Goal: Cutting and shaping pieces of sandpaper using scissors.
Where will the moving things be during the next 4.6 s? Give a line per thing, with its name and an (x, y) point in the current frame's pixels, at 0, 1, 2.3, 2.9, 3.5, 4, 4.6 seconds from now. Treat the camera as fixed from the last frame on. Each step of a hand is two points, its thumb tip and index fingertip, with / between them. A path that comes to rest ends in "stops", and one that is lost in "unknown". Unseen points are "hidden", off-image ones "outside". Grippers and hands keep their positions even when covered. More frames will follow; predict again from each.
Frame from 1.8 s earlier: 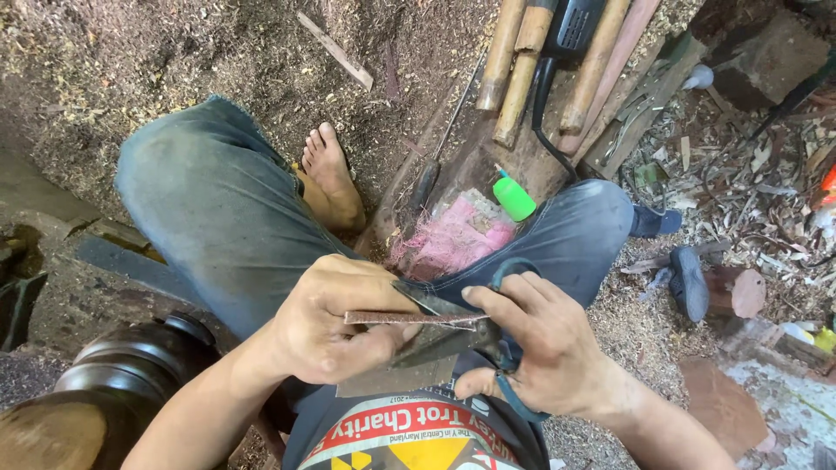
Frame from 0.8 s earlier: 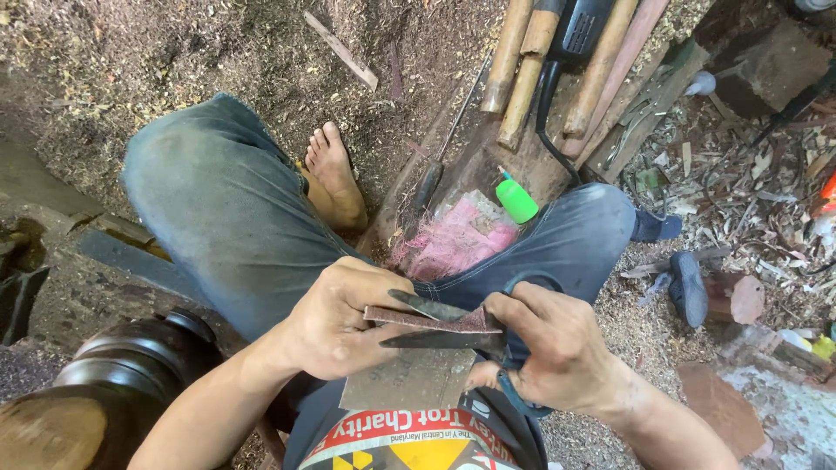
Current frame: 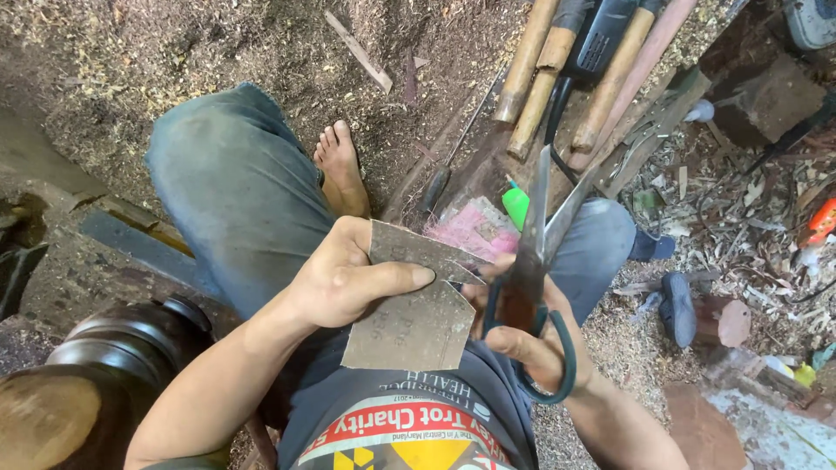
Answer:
brown sandpaper sheet: (415, 303) (468, 202) (492, 220) (510, 224) (517, 236) (523, 226) (481, 162)
large teal-handled scissors: (529, 272) (587, 243) (477, 326) (477, 317) (484, 312) (487, 296) (476, 317)
left hand: (420, 277)/(445, 260) (424, 239)/(435, 243) (428, 247)/(417, 294) (436, 252)/(434, 281) (446, 255)/(441, 281) (444, 248)/(455, 246) (409, 211)/(417, 224)
right hand: (494, 342)/(493, 268) (491, 255)/(546, 217) (464, 380)/(453, 303) (453, 352)/(453, 302) (457, 338)/(463, 302) (456, 322)/(463, 289) (471, 365)/(455, 288)

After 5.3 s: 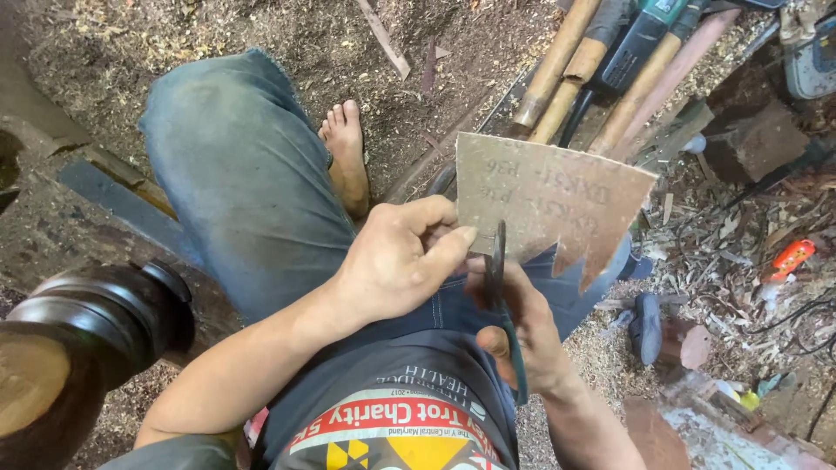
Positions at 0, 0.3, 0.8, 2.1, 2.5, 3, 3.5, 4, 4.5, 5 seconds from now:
brown sandpaper sheet: (549, 202) (562, 199) (563, 209) (573, 253) (570, 256) (572, 272) (572, 268) (579, 274) (571, 247) (556, 206)
large teal-handled scissors: (499, 300) (498, 302) (498, 303) (508, 310) (507, 310) (509, 309) (511, 311) (516, 312) (510, 307) (485, 300)
left hand: (469, 233)/(464, 236) (472, 239)/(463, 263) (471, 243)/(455, 262) (477, 267)/(486, 273) (475, 253)/(467, 262) (479, 257)/(475, 263) (478, 256)/(494, 249) (482, 267)/(485, 265) (480, 253)/(488, 251) (463, 239)/(460, 254)
right hand: (484, 342)/(473, 266) (489, 351)/(465, 261) (494, 362)/(464, 273) (479, 332)/(480, 282) (481, 339)/(476, 282) (490, 339)/(467, 281) (494, 343)/(473, 277) (506, 355)/(490, 291) (500, 354)/(484, 255) (471, 357)/(460, 246)

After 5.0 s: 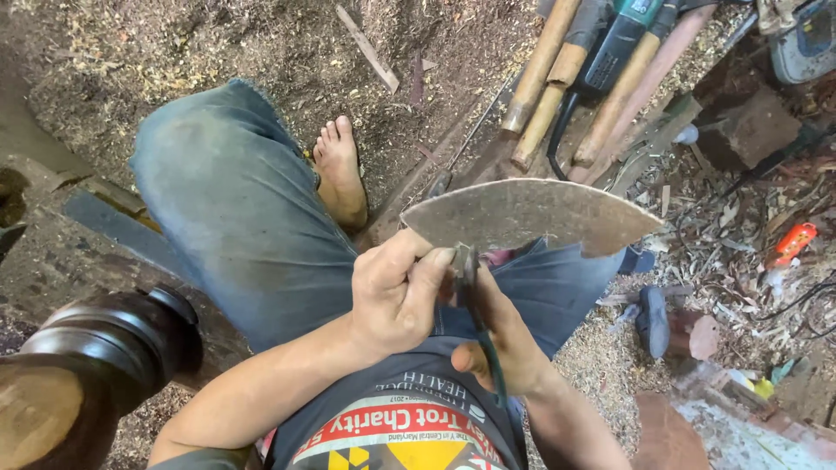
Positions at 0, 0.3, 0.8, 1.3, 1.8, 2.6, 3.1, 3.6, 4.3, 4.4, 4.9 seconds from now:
brown sandpaper sheet: (533, 215) (528, 208) (530, 212) (541, 233) (535, 234) (487, 205) (439, 245) (435, 248) (404, 245) (404, 245) (401, 254)
large teal-handled scissors: (474, 311) (478, 301) (474, 303) (478, 298) (471, 296) (598, 241) (539, 225) (545, 251) (466, 268) (466, 271) (464, 278)
left hand: (445, 253)/(444, 268) (448, 250)/(445, 275) (448, 259)/(444, 267) (453, 264)/(464, 248) (448, 259)/(461, 242) (440, 251)/(448, 265) (451, 234)/(459, 221) (442, 234)/(436, 225) (422, 237)/(407, 226) (420, 238)/(405, 227) (416, 247)/(400, 235)
right hand: (462, 369)/(448, 258) (475, 348)/(447, 256) (464, 368)/(446, 258) (471, 369)/(450, 272) (459, 355)/(444, 262) (528, 260)/(521, 220) (492, 269)/(497, 215) (481, 287)/(503, 254) (440, 331)/(444, 235) (439, 332)/(447, 237) (435, 338)/(459, 247)

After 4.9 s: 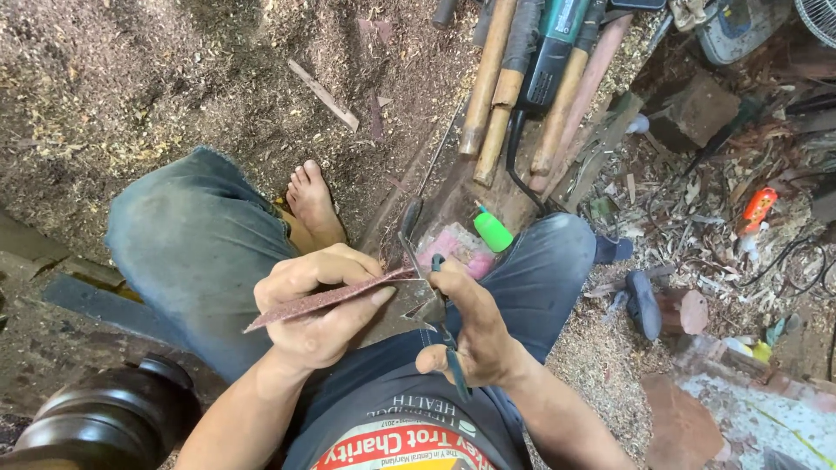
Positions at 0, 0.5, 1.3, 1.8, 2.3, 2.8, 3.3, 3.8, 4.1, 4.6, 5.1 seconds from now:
brown sandpaper sheet: (370, 300) (373, 301) (375, 304) (384, 302) (388, 312) (390, 333) (387, 341) (392, 343) (393, 341) (399, 340) (403, 337)
large teal-handled scissors: (436, 308) (441, 313) (485, 324) (475, 350) (464, 351) (466, 367) (472, 376) (472, 370) stops
left hand: (383, 290)/(366, 282) (382, 292)/(372, 289) (372, 279)/(385, 270) (385, 296)/(406, 260) (391, 302)/(420, 263) (410, 296)/(431, 283) (414, 310)/(438, 302) (423, 311)/(447, 309) (422, 308)/(446, 308) (425, 306)/(446, 301) (429, 300)/(449, 300)
right hand: (418, 371)/(428, 280) (430, 320)/(435, 291) (516, 395)/(463, 321) (483, 405)/(455, 341) (474, 428)/(453, 327) (474, 439)/(455, 348) (468, 420)/(465, 370) (461, 415)/(456, 356) (460, 416)/(452, 346) (455, 405)/(457, 362) (456, 395)/(456, 368)

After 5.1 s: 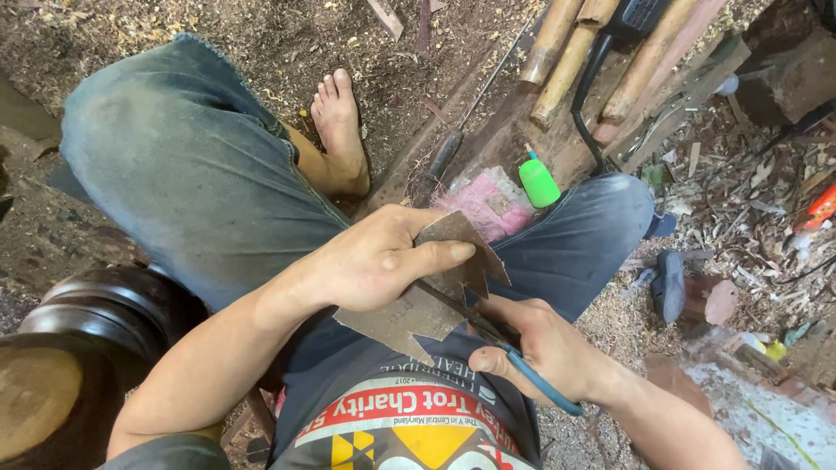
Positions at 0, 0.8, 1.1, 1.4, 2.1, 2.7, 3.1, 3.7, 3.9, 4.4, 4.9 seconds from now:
brown sandpaper sheet: (423, 290) (421, 270) (433, 275) (437, 276) (444, 284) (450, 292) (451, 291) (415, 276) (403, 253) (404, 238) (359, 215)
large teal-handled scissors: (486, 332) (497, 314) (497, 309) (493, 309) (497, 311) (498, 315) (497, 319) (549, 355) (556, 264) (538, 237) (496, 318)
left hand: (462, 253)/(484, 257) (424, 235)/(425, 237) (428, 244)/(434, 238) (427, 249)/(426, 248) (430, 274)/(435, 268) (438, 284)/(439, 276) (433, 282)/(441, 278) (447, 243)/(440, 240) (420, 216)/(437, 227) (413, 194)/(393, 182) (419, 195)/(419, 174)
right hand: (470, 362)/(472, 329) (484, 384)/(485, 279) (478, 381)/(485, 272) (477, 386)/(484, 273) (472, 362)/(490, 276) (469, 360)/(493, 268) (470, 358)/(495, 285) (540, 403)/(510, 316) (535, 295)/(530, 250) (474, 280)/(498, 241) (478, 359)/(471, 292)

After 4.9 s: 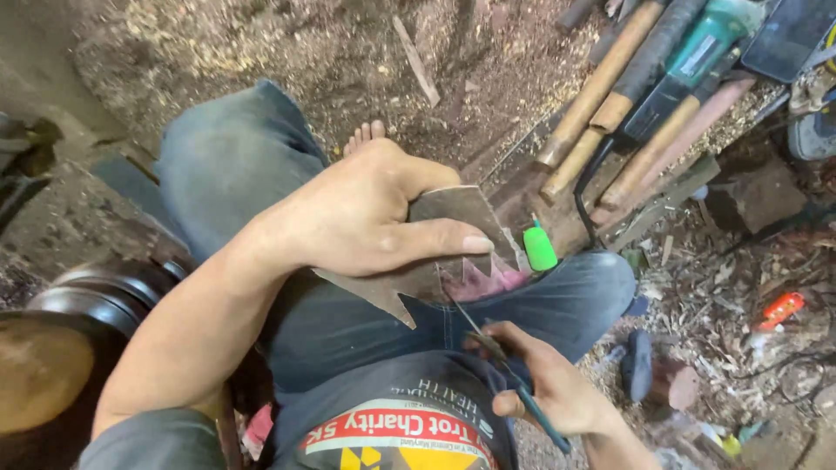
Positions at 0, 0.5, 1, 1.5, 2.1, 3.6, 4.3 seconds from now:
brown sandpaper sheet: (418, 255) (425, 263) (430, 266) (430, 271) (431, 275) (442, 251) (446, 251)
large teal-handled scissors: (503, 366) (481, 358) (476, 355) (477, 355) (474, 355) (501, 349) (488, 348)
left hand: (477, 247)/(473, 228) (488, 251)/(484, 238) (491, 259)/(486, 237) (489, 261)/(484, 240) (492, 271)/(496, 255) (458, 221)/(486, 208) (459, 222)/(483, 225)
right hand: (484, 402)/(479, 338) (480, 396)/(442, 327) (473, 398)/(444, 323) (475, 400)/(444, 327) (450, 380)/(447, 335) (515, 400)/(465, 332) (493, 398)/(450, 322)

